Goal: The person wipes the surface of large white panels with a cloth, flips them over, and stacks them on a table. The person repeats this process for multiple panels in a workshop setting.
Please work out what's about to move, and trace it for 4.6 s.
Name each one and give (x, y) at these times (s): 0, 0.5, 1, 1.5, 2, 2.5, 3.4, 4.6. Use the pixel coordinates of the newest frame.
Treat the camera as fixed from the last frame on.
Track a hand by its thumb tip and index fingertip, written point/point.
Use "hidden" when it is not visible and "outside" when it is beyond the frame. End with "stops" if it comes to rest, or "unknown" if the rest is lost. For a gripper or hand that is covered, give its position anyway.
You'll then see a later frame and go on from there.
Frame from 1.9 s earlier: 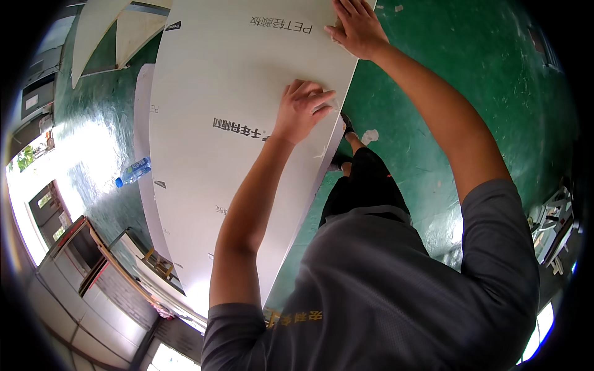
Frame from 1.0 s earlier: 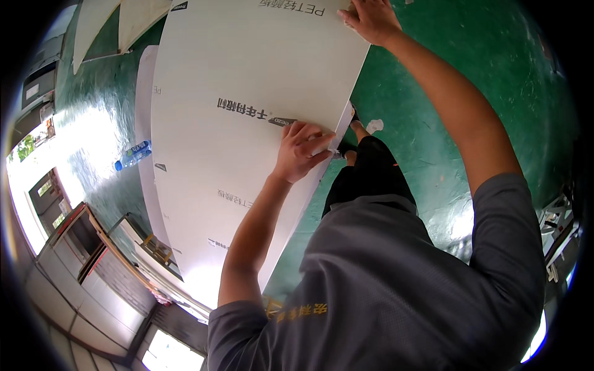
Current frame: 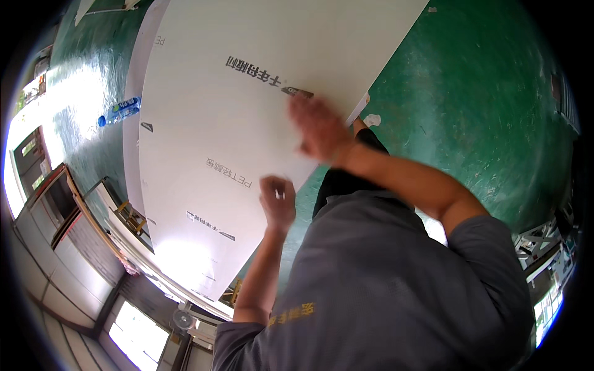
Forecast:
small white cloth: hidden hidden hidden outside (519, 122) hidden hidden hidden
left hand: (287, 181)/(281, 181) (297, 241)/(296, 234) (269, 120)/(243, 102) outside outside outside (198, 53)/(171, 64) (306, 135)/(276, 127)
right hand: (299, 146)/(290, 106) (307, 108)/(310, 72) (369, 7)/outside (343, 26)/outside (342, 24)/outside (342, 23)/outside outside outside

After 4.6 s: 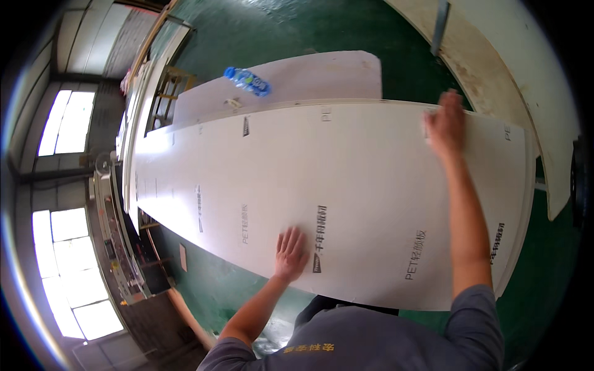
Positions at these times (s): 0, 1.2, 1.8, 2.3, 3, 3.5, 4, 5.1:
large white panel: (292, 195) (290, 168) (290, 140) (286, 147) (312, 172) (292, 145) (302, 81) (317, 173)
small white cloth: hidden hidden (392, 278) (363, 280) (363, 313) outside (329, 272) (312, 289)
left hand: (304, 254)/(300, 232) (228, 239)/(235, 242) (236, 226)/(242, 229) (225, 229)/(229, 231) (233, 257)/(239, 246) (120, 236)/(120, 228) (110, 65)/(118, 68) (227, 109)/(228, 111)
right hand: (428, 112)/(446, 92) (327, 192)/(318, 169) (402, 266)/(396, 267) (371, 264)/(368, 271) (379, 302)/(367, 306) outside (337, 268)/(348, 261) (322, 286)/(324, 274)

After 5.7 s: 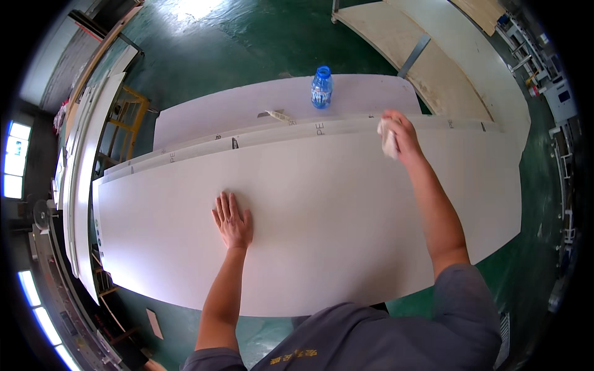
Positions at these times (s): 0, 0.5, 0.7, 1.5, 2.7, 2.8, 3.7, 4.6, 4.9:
small white cloth: (387, 138) (366, 121) (357, 115) (319, 89) hidden hidden hidden hidden hidden
blue plastic bottle: (322, 88) (315, 94) (312, 41) (294, 86) stops
left hand: (245, 211)/(230, 194) (244, 216)/(230, 198) (245, 215)/(231, 198) (241, 218)/(227, 200) (230, 216)/(216, 202) (228, 216)/(214, 204) (418, 187)/(410, 165) unknown
right hand: (387, 120)/(383, 113) (314, 75)/(316, 76) (309, 34)/(315, 32) (301, 72)/(304, 67) (259, 159)/(270, 129) (270, 155)/(281, 125) (442, 139)/(450, 122) (492, 132)/(501, 134) (499, 195)/(510, 193)

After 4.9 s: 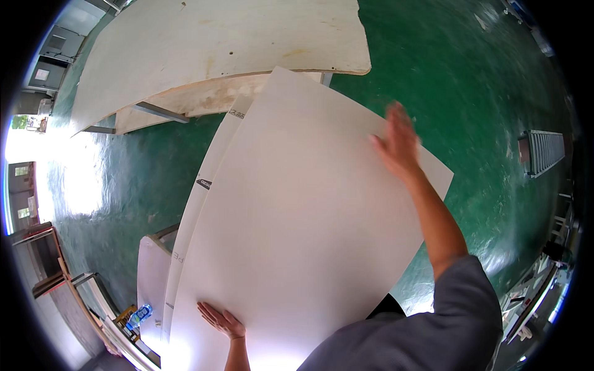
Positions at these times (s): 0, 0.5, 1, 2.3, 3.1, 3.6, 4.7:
right hand: (374, 138)/(393, 107) (256, 78)/(280, 50) (417, 152)/(439, 132) (418, 171)/(447, 155) (383, 138)/(401, 111) (197, 235)/(182, 206) (171, 329)/(157, 317)

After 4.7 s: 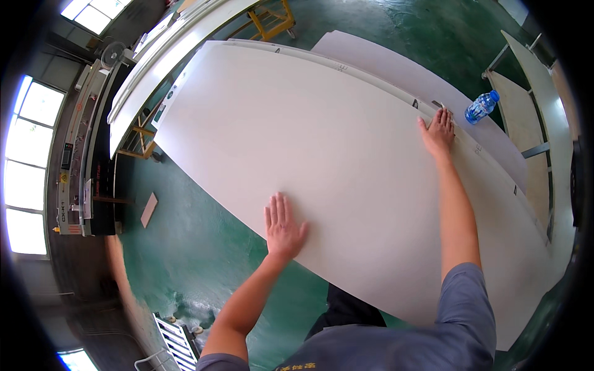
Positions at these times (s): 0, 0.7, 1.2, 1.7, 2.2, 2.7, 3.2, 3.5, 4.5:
small white cloth: hidden hidden hidden hidden (220, 73) (177, 127) (185, 108) (183, 116) (179, 142)
left hand: (304, 222)/(284, 198) (179, 138)/(169, 130) (184, 143)/(175, 131) (186, 148)/(180, 132) (183, 147)/(178, 132) (151, 149)/(148, 146) (182, 166)/(183, 162) (181, 162)/(184, 161) (181, 172)/(188, 166)
right hand: (419, 119)/(441, 109) (336, 83)/(356, 69) (274, 58)/(293, 43) (216, 59)/(227, 41) (205, 83)/(213, 63) (166, 143)/(169, 121) (173, 129)/(177, 108) (221, 48)/(234, 33) (174, 167)/(172, 145)

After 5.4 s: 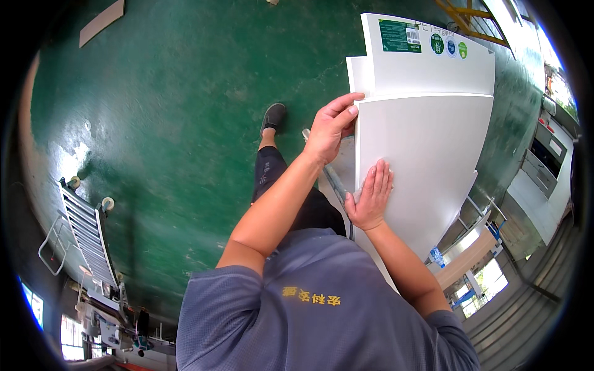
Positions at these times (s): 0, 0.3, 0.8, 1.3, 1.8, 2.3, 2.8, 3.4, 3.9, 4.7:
small white cloth: hidden hidden hidden hidden hidden hidden (377, 145) hidden hidden (338, 289)
left hand: (356, 107)/(361, 98) (357, 105)/(362, 98) (358, 102)/(365, 96) (358, 101)/(366, 98) (355, 104)/(358, 97) (346, 91)/(340, 93) (316, 100)/(320, 95) (374, 135)/(391, 112) (359, 121)/(378, 97) (387, 237)/(405, 232)
right hand: (350, 194)/(374, 166) (352, 193)/(375, 166) (353, 192)/(376, 165) (353, 193)/(377, 165) (353, 193)/(376, 165) (352, 190)/(376, 163) (339, 132)/(365, 103) (340, 264)/(358, 267) (332, 205)/(366, 194) (344, 277)/(352, 282)

